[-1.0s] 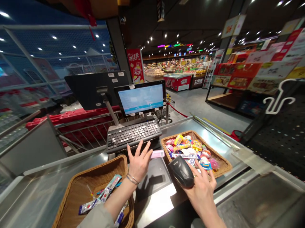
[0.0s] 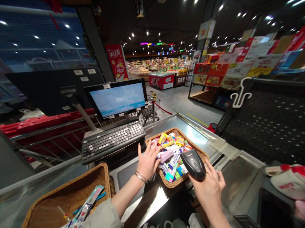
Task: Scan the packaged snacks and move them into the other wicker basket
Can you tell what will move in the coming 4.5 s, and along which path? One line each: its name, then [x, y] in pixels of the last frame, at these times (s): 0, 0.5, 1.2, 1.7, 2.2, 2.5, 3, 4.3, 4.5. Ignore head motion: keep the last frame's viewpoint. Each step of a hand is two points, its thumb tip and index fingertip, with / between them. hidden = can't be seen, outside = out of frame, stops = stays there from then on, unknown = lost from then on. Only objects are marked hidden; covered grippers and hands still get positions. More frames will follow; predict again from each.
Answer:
black handheld barcode scanner: [193, 164] [172, 165] [140, 179] [131, 184] [133, 183] [133, 183] [133, 183] [134, 180] [136, 180]
pink snack pack: [165, 156] [163, 164] stops
long white and navy snack stick: hidden hidden hidden outside outside outside outside [97, 197] [102, 198]
left hand: [160, 158]/[162, 147] [136, 171]/[136, 159] [89, 210]/[87, 195] outside/[80, 223] outside outside outside [96, 201]/[99, 204] [104, 206]/[103, 200]
right hand: [190, 171]/[194, 165] [168, 172]/[173, 168] [141, 187]/[142, 179] [131, 194]/[135, 190] [132, 191]/[136, 185] [132, 192]/[136, 186] [132, 192]/[136, 187] [137, 189]/[136, 182] [137, 188]/[137, 181]

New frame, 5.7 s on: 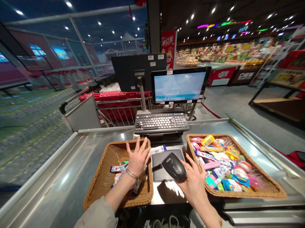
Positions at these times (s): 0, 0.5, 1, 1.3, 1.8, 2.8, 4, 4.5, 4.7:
black handheld barcode scanner: [174, 167] [174, 168] [176, 169] [178, 169] [188, 169] [237, 178] [195, 163] [169, 165] [164, 166]
long white and navy snack stick: [154, 150] [154, 149] [155, 150] [157, 149] [166, 147] [201, 152] [213, 156] stops
left hand: [150, 154]/[151, 148] [151, 153]/[151, 148] [152, 153]/[152, 148] [154, 153]/[154, 147] [163, 150]/[163, 144] [201, 151]/[205, 147] [168, 151]/[169, 138] [139, 160]/[137, 147] [131, 164]/[129, 151]
right hand: [178, 175]/[176, 168] [179, 176]/[175, 170] [181, 177]/[177, 171] [183, 177]/[179, 169] [192, 176]/[189, 166] [231, 182]/[238, 177] [195, 170]/[196, 163] [171, 173]/[171, 169] [164, 175]/[165, 171]

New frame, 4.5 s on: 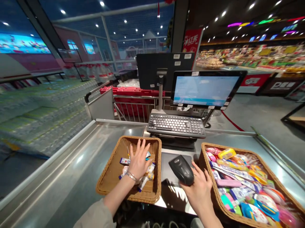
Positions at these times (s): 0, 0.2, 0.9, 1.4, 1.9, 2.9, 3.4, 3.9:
black handheld barcode scanner: [182, 170] [175, 170] [172, 171] [176, 169] stops
light blue striped candy pack: [147, 155] [147, 155] [147, 155] [147, 155] [142, 155] [141, 153] [147, 148] [158, 147]
left hand: [150, 158]/[150, 144] [142, 159]/[141, 146] [136, 161]/[135, 150] [139, 161]/[136, 154] [138, 162]/[136, 157] [136, 158]/[136, 154] [141, 155]/[140, 149] [150, 153]/[149, 145]
right hand: [182, 179]/[182, 175] [175, 179]/[176, 176] [171, 179]/[172, 175] [175, 177]/[177, 173] [176, 176]/[177, 172] [178, 178]/[180, 175] [181, 179]/[180, 173] [182, 180]/[179, 171]

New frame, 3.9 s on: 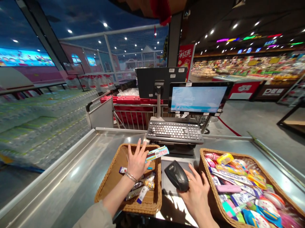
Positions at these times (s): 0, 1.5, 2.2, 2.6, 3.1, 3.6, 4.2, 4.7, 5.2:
black handheld barcode scanner: [177, 175] [179, 176] [189, 178] [201, 183] [221, 191] [245, 201] [276, 216] [257, 201] [218, 183]
light blue striped candy pack: [157, 153] [162, 152] [170, 152] [181, 153] [196, 156] [213, 161] [233, 169] [239, 185] [239, 185]
left hand: [150, 160]/[149, 152] [155, 158]/[155, 151] [162, 157]/[162, 149] [173, 158]/[173, 150] [188, 159]/[188, 151] [205, 163]/[205, 155] [227, 171]/[227, 161] [217, 165]/[217, 150] [187, 162]/[187, 147]
right hand: [182, 186]/[178, 178] [185, 187]/[180, 178] [194, 189]/[191, 176] [207, 194]/[204, 181] [222, 200]/[222, 190] [240, 205]/[250, 199] [270, 221]/[278, 217] [252, 205]/[259, 201] [218, 190]/[220, 186]

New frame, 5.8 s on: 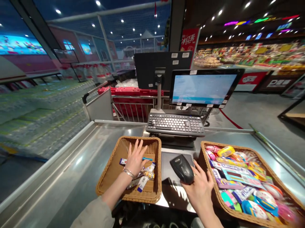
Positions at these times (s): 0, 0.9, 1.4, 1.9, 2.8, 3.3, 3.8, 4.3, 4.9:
black handheld barcode scanner: [182, 168] [173, 168] [176, 166] [178, 166] [175, 168] [180, 169] [183, 169] stops
thin blue rainbow candy tube: [145, 158] [145, 158] [145, 158] [143, 156] [142, 152] [147, 150] [155, 155] [154, 156] [162, 153]
left hand: [147, 158]/[147, 147] [132, 165]/[136, 156] [136, 159]/[137, 156] [138, 157]/[138, 153] [134, 153]/[136, 153] [139, 154]/[145, 151] [142, 161]/[150, 157] [141, 158]/[147, 154] [148, 152]/[154, 149]
right hand: [184, 177]/[184, 174] [174, 175]/[176, 174] [175, 172]/[178, 172] [177, 172]/[180, 170] [175, 175]/[176, 173] [182, 178]/[182, 174] [184, 178]/[185, 172] [185, 179]/[184, 173] [186, 180]/[184, 174]

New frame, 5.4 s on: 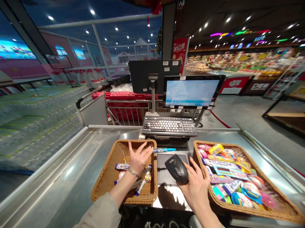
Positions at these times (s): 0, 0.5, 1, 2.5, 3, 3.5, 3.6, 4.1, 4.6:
black handheld barcode scanner: [177, 169] [176, 169] [176, 169] [208, 175] [224, 181] [244, 190] [248, 192] [254, 196] [237, 184]
thin blue rainbow candy tube: [163, 150] [164, 150] [164, 149] [194, 148] [209, 150] [226, 152] [229, 152] [240, 160] [240, 160]
left hand: [150, 152]/[155, 149] [150, 152]/[156, 149] [151, 151]/[156, 148] [177, 149]/[182, 148] [189, 150]/[196, 149] [205, 153]/[213, 151] [207, 154]/[215, 152] [221, 151]/[226, 142] [205, 152]/[206, 140]
right hand: [181, 177]/[178, 168] [180, 177]/[178, 170] [181, 178]/[178, 172] [209, 182]/[211, 177] [223, 187]/[229, 181] [240, 195]/[247, 192] [244, 198]/[250, 195] [249, 199]/[258, 195] [234, 189]/[241, 185]

